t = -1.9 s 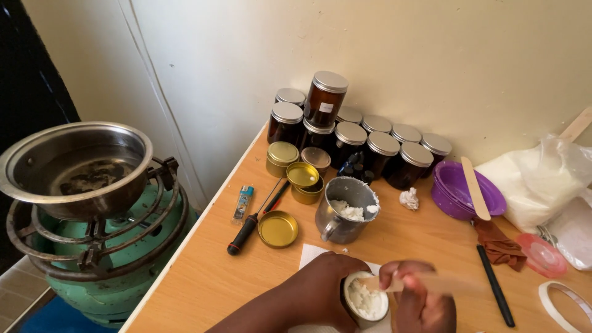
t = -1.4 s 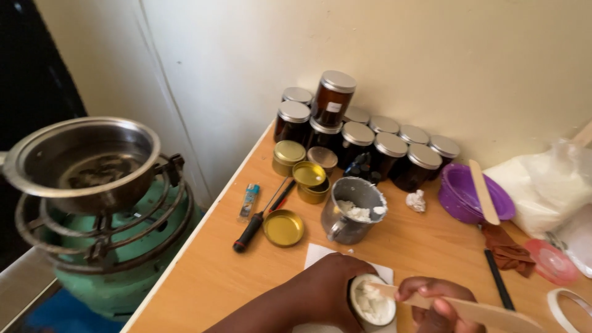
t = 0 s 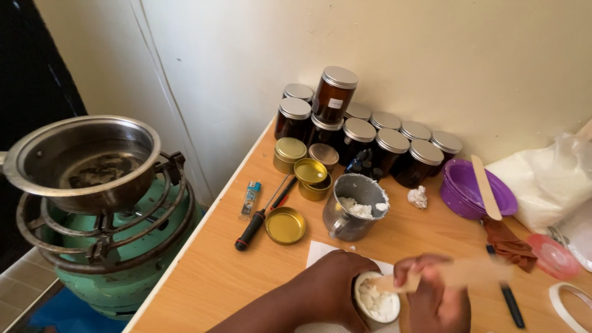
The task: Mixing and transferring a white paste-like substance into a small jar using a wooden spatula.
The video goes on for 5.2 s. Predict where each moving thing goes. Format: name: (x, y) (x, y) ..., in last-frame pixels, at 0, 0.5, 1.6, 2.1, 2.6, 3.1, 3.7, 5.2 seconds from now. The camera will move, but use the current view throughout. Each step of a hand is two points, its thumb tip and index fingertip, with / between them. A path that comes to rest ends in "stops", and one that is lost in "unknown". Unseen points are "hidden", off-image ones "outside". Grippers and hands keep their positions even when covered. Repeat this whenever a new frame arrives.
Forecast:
wooden spatula with paste on its tip: (439, 276) (443, 292) (442, 297) (440, 300) (449, 328) (460, 325) (456, 295) (460, 287)
left hand: (363, 330)/(365, 298) outside/(375, 289) outside/(376, 272) outside/(377, 256) outside/(380, 269) outside/(382, 276) outside/(378, 273) outside/(378, 285)
right hand: (427, 271)/(413, 277) (424, 287)/(411, 280) (421, 291)/(411, 284) (449, 307)/(423, 291) (408, 312)/(403, 301) (405, 301)/(409, 294) (446, 289)/(428, 283) (468, 274)/(448, 278)

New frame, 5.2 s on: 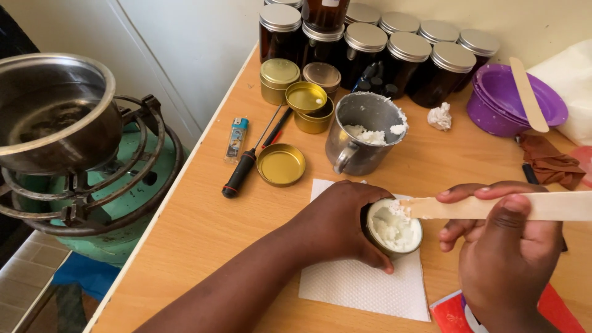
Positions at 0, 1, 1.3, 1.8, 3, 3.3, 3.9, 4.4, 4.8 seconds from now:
wooden spatula with paste on its tip: (504, 207) (508, 218) (513, 230) (509, 218) (512, 240) (511, 220) (517, 226) (507, 208) (510, 215)
right hand: (518, 189)/(487, 198) (492, 203)/(469, 208) (490, 214)/(465, 213) (498, 207)/(470, 207) (462, 220)/(452, 232) (484, 209)/(463, 212) (489, 209)/(469, 212) (467, 203)/(439, 210) (488, 201)/(463, 207)

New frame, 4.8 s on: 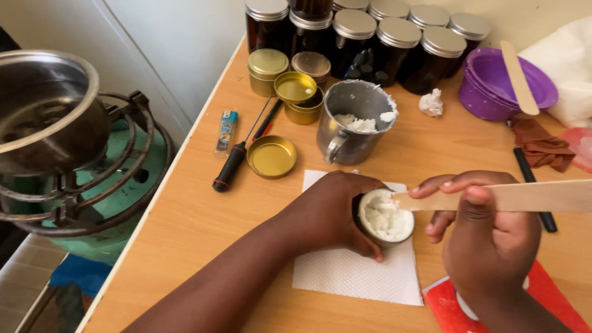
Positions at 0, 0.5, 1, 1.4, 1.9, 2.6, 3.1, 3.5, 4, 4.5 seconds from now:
wooden spatula with paste on its tip: (498, 198) (501, 197) (499, 216) (498, 238) (497, 215) (487, 190) (504, 167) (469, 158) (418, 176) (462, 195)
small round tin jar of white paste: (384, 217) (387, 217) (387, 207) (393, 215) (394, 216) (389, 190) (386, 215) stops
left hand: (381, 263)/(387, 208) (383, 264)/(390, 208) (387, 248)/(397, 184) (383, 232)/(406, 182) (384, 224)/(407, 180) (392, 214)/(381, 153) (407, 270)/(377, 211) (349, 143)/(321, 138) (360, 149)/(341, 176) (350, 145)/(310, 176)
right hand: (476, 184)/(452, 191) (484, 187)/(459, 194) (486, 220)/(444, 204) (468, 241)/(433, 223) (490, 200)/(454, 207) (493, 176)/(472, 182) (511, 154)/(488, 150) (463, 152)/(451, 129) (398, 181)/(388, 164) (427, 190)/(417, 177)

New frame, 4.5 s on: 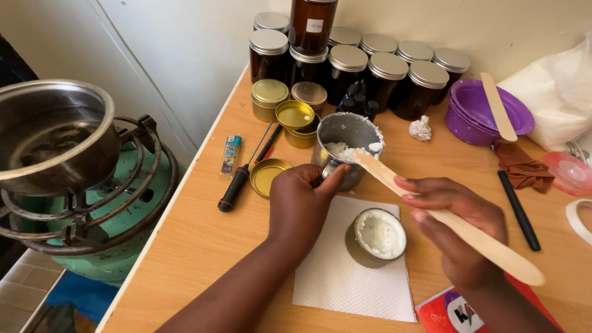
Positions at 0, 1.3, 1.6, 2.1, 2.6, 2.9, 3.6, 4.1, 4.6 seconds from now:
wooden spatula with paste on its tip: (444, 216) (419, 178) (421, 175) (411, 186) (456, 202) (480, 196) (495, 172) (496, 200) (462, 150)
left hand: (344, 168)/(308, 197) (349, 170)/(318, 196) (349, 172)/(320, 197) (346, 169)/(307, 195) (344, 168)/(305, 194) (344, 168)/(312, 193) (392, 272)/(366, 207) (384, 280)/(383, 219) (385, 288)/(384, 205)
right hand: (413, 211)/(404, 199) (443, 177)/(437, 167) (442, 173)/(437, 169) (412, 193)/(419, 190) (451, 201)/(459, 209) (490, 195)/(493, 194) (550, 171)/(507, 165) (569, 158)/(526, 133) (536, 111)/(458, 133)

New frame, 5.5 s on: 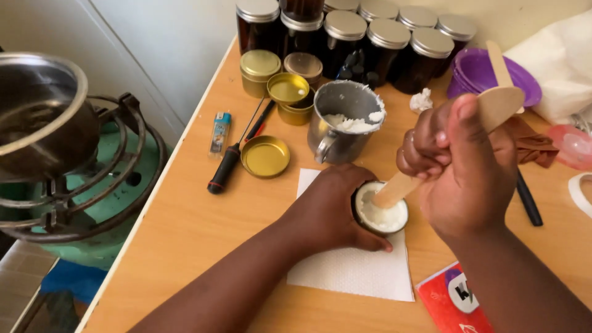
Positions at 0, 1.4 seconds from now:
wooden spatula with paste on its tip: (446, 148) (479, 169)
right hand: (468, 104)/(450, 149) (527, 137)/(473, 176)

